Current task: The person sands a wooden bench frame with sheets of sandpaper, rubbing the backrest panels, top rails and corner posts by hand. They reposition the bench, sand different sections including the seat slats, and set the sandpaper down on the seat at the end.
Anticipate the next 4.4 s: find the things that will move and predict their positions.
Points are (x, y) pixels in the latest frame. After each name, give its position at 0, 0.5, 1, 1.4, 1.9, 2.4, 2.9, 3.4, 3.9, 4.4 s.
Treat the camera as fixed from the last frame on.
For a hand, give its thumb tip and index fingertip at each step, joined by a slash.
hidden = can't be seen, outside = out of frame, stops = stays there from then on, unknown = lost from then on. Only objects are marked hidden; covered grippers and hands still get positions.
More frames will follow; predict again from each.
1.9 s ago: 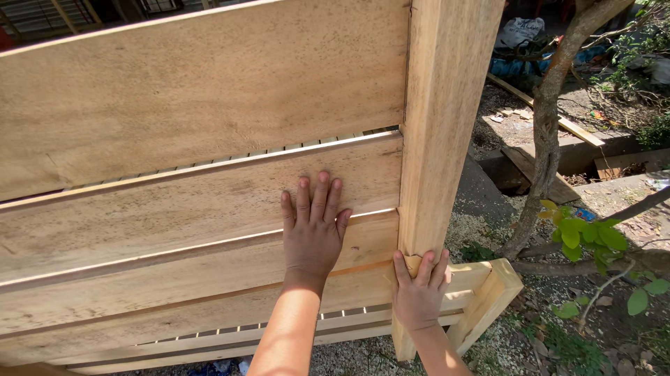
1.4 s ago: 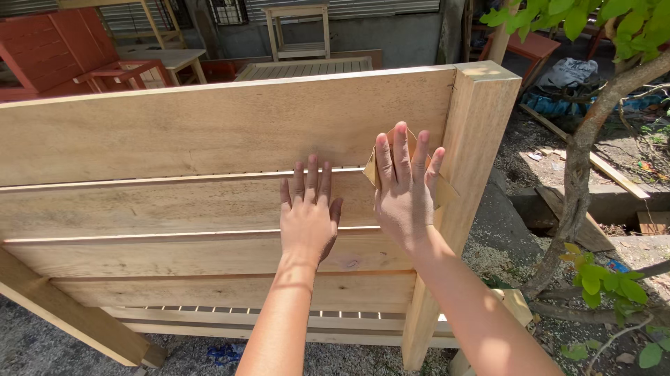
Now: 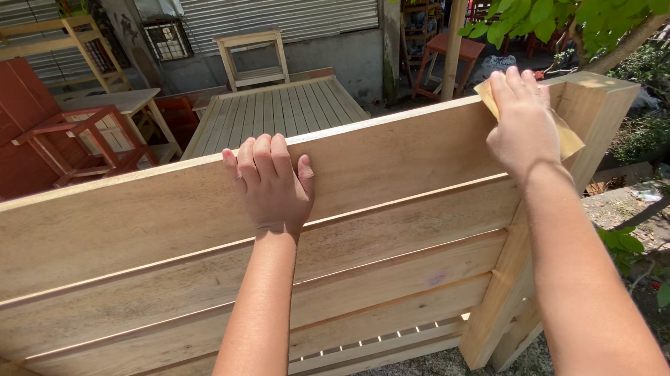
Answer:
tan sandpaper sheet with dark grit side: (534, 120) (541, 117) (486, 127) (421, 148) (452, 141) (526, 131) (558, 119) (544, 119) (493, 130) (466, 130)
left hand: (302, 156)/(278, 135) (294, 145)/(281, 138) (309, 137)/(299, 134) (310, 137)/(298, 132) (310, 138)/(299, 134) (309, 139)/(297, 134) (311, 139)/(299, 132) (306, 140)/(295, 133) (301, 140)/(289, 135) (298, 137)/(282, 137)
right hand: (495, 118)/(488, 66) (489, 113)/(467, 90) (444, 128)/(428, 104) (380, 140)/(371, 118) (407, 137)/(399, 120) (478, 119)/(479, 94) (498, 103)/(494, 84) (490, 112)/(483, 85) (451, 127)/(441, 91) (418, 130)/(409, 102)

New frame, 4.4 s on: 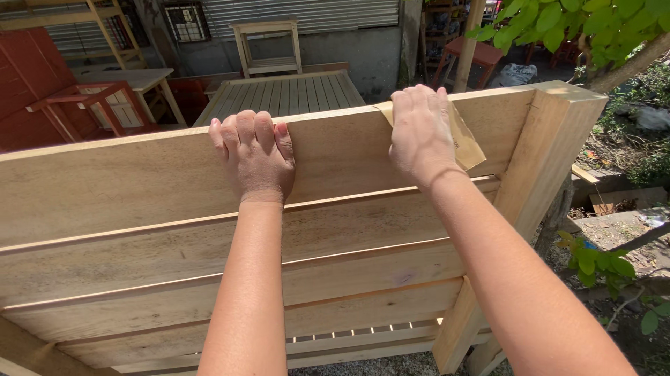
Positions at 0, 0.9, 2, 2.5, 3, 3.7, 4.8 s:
tan sandpaper sheet with dark grit side: (453, 134) (461, 139) (404, 142) (289, 157) (291, 159) (563, 123) (252, 161)
left hand: (282, 125)/(267, 123) (157, 132)/(159, 137) (156, 127)/(160, 138) (147, 126)/(153, 135) (144, 127)/(149, 141) (269, 118)/(265, 127) (26, 157)/(21, 143)
right hand: (406, 130)/(399, 100) (412, 126)/(417, 107) (360, 138)/(352, 111) (245, 155)/(235, 131) (251, 155)/(247, 127) (503, 112)/(495, 102) (209, 156)/(191, 123)

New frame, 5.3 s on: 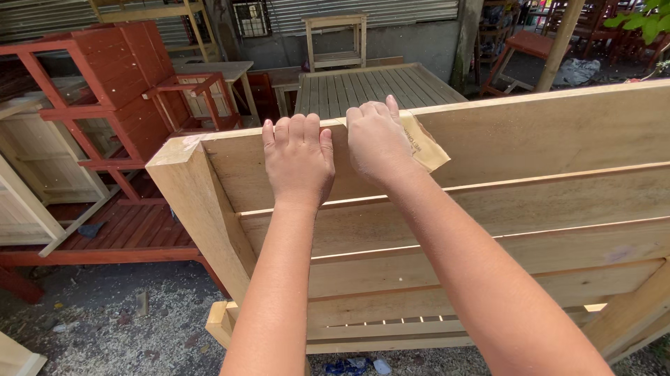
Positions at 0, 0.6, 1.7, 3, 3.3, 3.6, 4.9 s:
tan sandpaper sheet with dark grit side: (417, 144) (401, 151) (626, 132) (510, 140) (329, 153) (501, 142) (465, 148)
left hand: (326, 132)/(313, 120) (325, 129)/(310, 120) (313, 125)/(298, 118) (221, 148)/(205, 130) (213, 147)/(213, 136) (219, 150)/(215, 136) (228, 153)/(219, 136)
right hand: (368, 138)/(361, 126) (353, 139)/(351, 127) (556, 113)/(556, 87) (454, 122)/(450, 94) (281, 146)/(279, 128) (440, 129)/(432, 95) (415, 134)/(403, 97)

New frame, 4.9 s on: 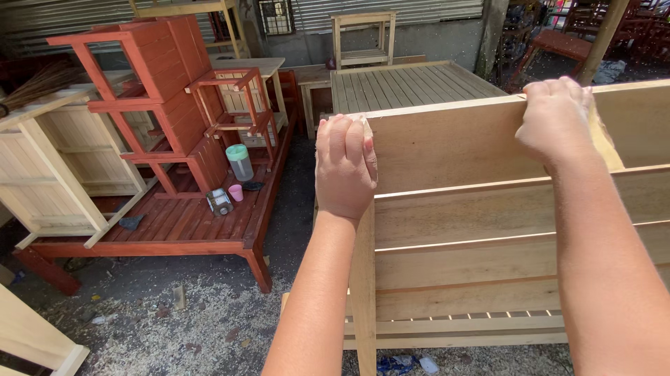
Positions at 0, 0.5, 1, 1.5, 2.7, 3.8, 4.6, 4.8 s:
tan sandpaper sheet with dark grit side: (599, 136) (452, 128) (413, 129) (361, 128) (359, 216) (394, 189) (404, 224) (383, 228)
left hand: (370, 138)/(362, 121) (359, 139)/(354, 121) (351, 134)/(353, 121) (345, 141)/(357, 112) (348, 141)/(370, 113) (355, 191)/(376, 154) (347, 183)/(368, 147) (342, 185)/(357, 143)
right hand: (537, 122)/(521, 85) (399, 130)/(385, 108) (409, 134)/(381, 86) (362, 133)/(361, 118) (364, 210)/(376, 174) (368, 209)/(409, 201) (376, 225)/(431, 216) (353, 229)/(418, 222)

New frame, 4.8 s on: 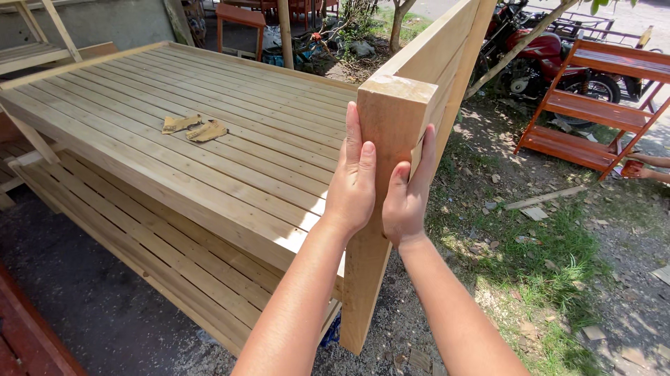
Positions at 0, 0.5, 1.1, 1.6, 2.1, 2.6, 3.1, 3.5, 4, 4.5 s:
tan sandpaper sheet with dark grit side: (417, 155) (419, 188) (421, 225) hidden hidden hidden (390, 256) (391, 238) (391, 210) (408, 209)
left hand: (370, 143)/(348, 102) (381, 157)/(356, 110) (364, 192)/(363, 148) (357, 238)/(354, 201) (348, 241)/(342, 205) (346, 244)/(340, 210) (331, 225)/(338, 192) (319, 209)/(335, 179) (334, 184)/(351, 155) (341, 178)/(366, 152)
right hand: (401, 170)/(431, 136) (412, 172)/(436, 143) (404, 217)/(424, 180) (375, 292)/(399, 253) (371, 298)/(392, 258) (374, 294)/(394, 262) (378, 240)/(426, 238) (383, 206)/(421, 197) (382, 195)/(423, 185) (387, 203)/(449, 200)

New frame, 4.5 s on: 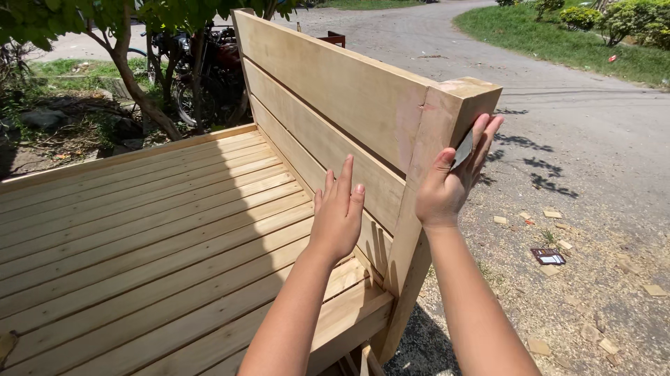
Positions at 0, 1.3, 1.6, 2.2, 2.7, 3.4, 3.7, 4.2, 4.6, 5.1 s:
tan sandpaper sheet with dark grit side: (463, 151) (449, 270) (493, 229) (468, 274) (435, 247) (463, 214) (461, 237) (454, 239) (397, 256) (404, 140)
left hand: (361, 186)/(349, 157) (366, 234)/(367, 207) (369, 232)/(374, 203) (378, 236)/(388, 207) (385, 231)/(395, 202) (369, 207)/(379, 180) (381, 212)/(390, 186) (378, 223)/(383, 194) (379, 249)/(395, 223) (382, 177)/(383, 151)
right hand: (448, 159)/(482, 127) (455, 258)/(438, 245) (476, 239)/(456, 222) (468, 264)/(451, 245) (411, 235)/(443, 214) (442, 222)/(436, 175) (442, 226)/(436, 186) (420, 240)/(426, 204) (411, 248)/(397, 243) (450, 191)/(488, 172)

